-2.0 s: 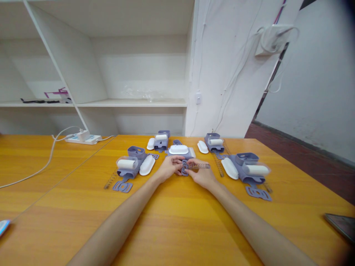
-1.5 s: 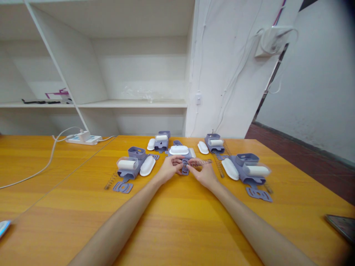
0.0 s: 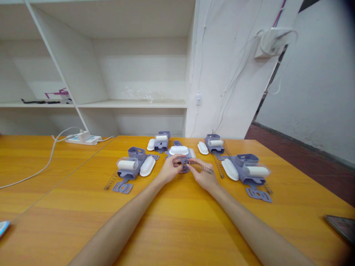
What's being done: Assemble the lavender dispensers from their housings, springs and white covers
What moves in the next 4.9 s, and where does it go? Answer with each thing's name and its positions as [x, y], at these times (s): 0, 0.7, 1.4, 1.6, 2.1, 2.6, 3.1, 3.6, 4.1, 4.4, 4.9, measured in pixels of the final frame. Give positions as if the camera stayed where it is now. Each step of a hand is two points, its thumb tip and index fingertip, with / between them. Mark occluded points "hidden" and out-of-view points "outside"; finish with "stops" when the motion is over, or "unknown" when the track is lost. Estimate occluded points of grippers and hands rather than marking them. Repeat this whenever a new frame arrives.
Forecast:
metal coil spring: [200, 167] [199, 167] [197, 167] [196, 166] [197, 171] [199, 168] [199, 164] [197, 160] [194, 154] [193, 151] [190, 146]
left hand: [185, 167]/[186, 156] [186, 169]/[186, 157] [186, 168]/[187, 160] [186, 167]/[187, 160] [185, 169]/[187, 160] [186, 167]/[187, 160] [186, 166]/[187, 158] [190, 174]/[190, 159] [184, 161]/[188, 162] stops
right hand: [190, 165]/[188, 161] [190, 166]/[187, 161] [187, 170]/[186, 164] [187, 169]/[186, 165] [187, 170]/[186, 166] [188, 169]/[189, 165] [188, 167]/[189, 163] [190, 163]/[194, 157] [187, 168]/[188, 159] stops

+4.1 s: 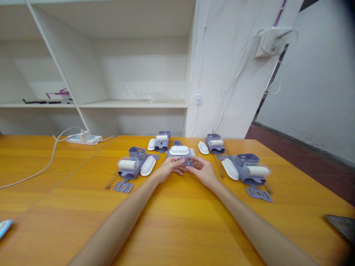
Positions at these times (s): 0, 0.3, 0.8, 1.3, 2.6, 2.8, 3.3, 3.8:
metal coil spring: [194, 154] [193, 151] [191, 146] [187, 150] [187, 150] [187, 150] [188, 148] [187, 175]

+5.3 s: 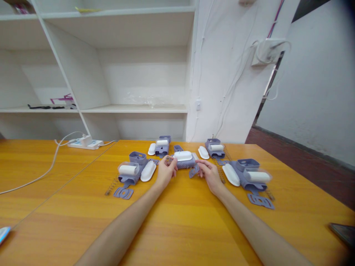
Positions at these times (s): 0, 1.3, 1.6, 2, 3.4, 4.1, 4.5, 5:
lavender slotted plate: [194, 171] [217, 170] [217, 169] [218, 169] [221, 166] [220, 173] stops
metal coil spring: [180, 163] [202, 167] [202, 166] [202, 167] [205, 167] stops
lavender end cap with hole: [178, 149] [178, 149] [178, 148] [178, 139] [183, 169] stops
left hand: [177, 159]/[175, 161] [182, 147]/[179, 148] [187, 148]/[181, 153] [182, 142]/[178, 142] [181, 167]/[182, 160] stops
right hand: [199, 164]/[195, 163] [194, 166]/[193, 163] [194, 166]/[193, 164] [194, 165]/[194, 164] [193, 167]/[192, 167] [189, 170]/[188, 167] stops

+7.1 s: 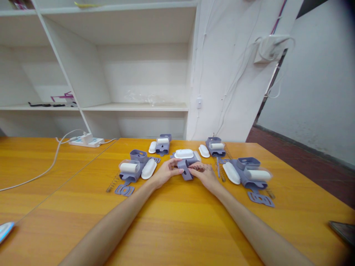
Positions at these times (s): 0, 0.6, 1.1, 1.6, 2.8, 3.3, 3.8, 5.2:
lavender slotted plate: [219, 168] [222, 164] [222, 162] [220, 163] [218, 161] [212, 151] [205, 147] [214, 142]
metal coil spring: [202, 168] [204, 165] [204, 165] [204, 165] [203, 166] [201, 162] [197, 156] [207, 150]
lavender end cap with hole: [185, 170] [183, 168] [184, 169] [185, 168] [187, 171] [189, 174] [189, 165] [199, 161]
left hand: [184, 171]/[184, 161] [179, 162]/[184, 161] [181, 164]/[183, 160] [182, 166]/[183, 160] [184, 171]/[183, 162] [187, 175]/[185, 166] [182, 165]/[180, 163] [182, 169]/[178, 154]
right hand: [190, 169]/[189, 170] [193, 167]/[192, 165] [193, 166]/[192, 165] [192, 165]/[191, 165] [190, 169]/[189, 164] [196, 164]/[194, 157] [188, 170]/[187, 161] [196, 163]/[203, 155]

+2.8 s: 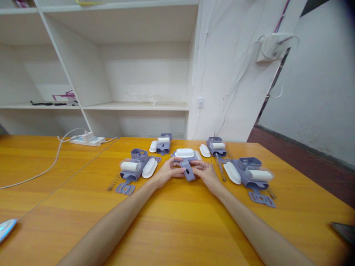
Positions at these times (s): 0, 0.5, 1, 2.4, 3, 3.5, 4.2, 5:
lavender slotted plate: [219, 160] [213, 150] [206, 146] [215, 142] [209, 135] [215, 132] [200, 135] [195, 143]
metal coil spring: [204, 166] [202, 161] [198, 155] [208, 150] [207, 146] [209, 145] [202, 147] [199, 151]
lavender end cap with hole: [187, 170] [189, 173] [190, 165] [200, 160] [203, 159] stops
lavender housing with white cover: [186, 155] [186, 155] [186, 155] [185, 160] [188, 166] [188, 168] [189, 169] [183, 168]
left hand: [185, 170]/[183, 161] [188, 174]/[186, 165] [183, 164]/[181, 162] [183, 169]/[178, 153] [191, 178]/[189, 160] [187, 174]/[192, 165] [189, 176]/[189, 161] [193, 177]/[185, 162]
right hand: [190, 168]/[190, 164] [197, 163]/[195, 156] [188, 169]/[188, 161] [197, 163]/[204, 154] [200, 162]/[205, 155] [203, 160]/[210, 154] [203, 159]/[210, 152] [206, 158]/[211, 152]

